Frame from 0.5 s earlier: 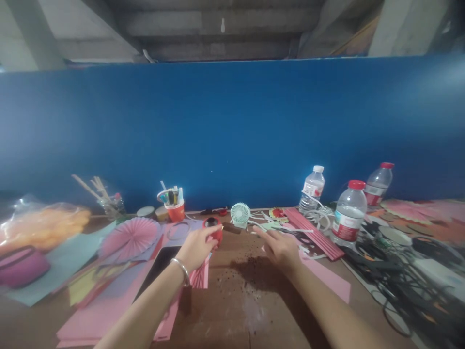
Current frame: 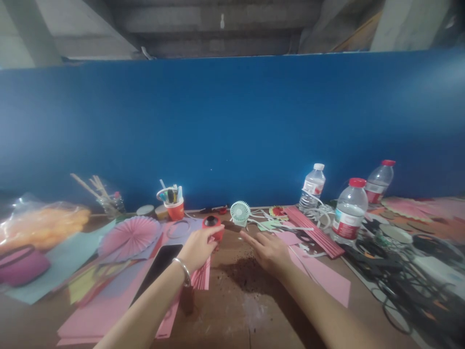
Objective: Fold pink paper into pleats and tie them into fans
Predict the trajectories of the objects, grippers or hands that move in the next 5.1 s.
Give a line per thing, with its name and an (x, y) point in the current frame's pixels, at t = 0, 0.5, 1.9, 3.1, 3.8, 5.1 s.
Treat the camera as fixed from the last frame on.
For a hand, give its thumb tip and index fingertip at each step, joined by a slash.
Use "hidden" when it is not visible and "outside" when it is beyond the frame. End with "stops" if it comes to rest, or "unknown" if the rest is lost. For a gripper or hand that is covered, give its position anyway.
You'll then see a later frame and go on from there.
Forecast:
pleated pink paper: (203, 271) (204, 274) (214, 271) (214, 274) (216, 281) (224, 273)
left hand: (213, 243)/(223, 227) (218, 243)/(225, 229) (222, 241)/(226, 238) (232, 244)/(234, 225) (235, 250)/(228, 215) unknown
right hand: (255, 244)/(242, 233) (252, 247)/(240, 234) (250, 255)/(237, 242) (253, 258)/(242, 246) (252, 245)/(244, 239) (226, 261)/(228, 259)

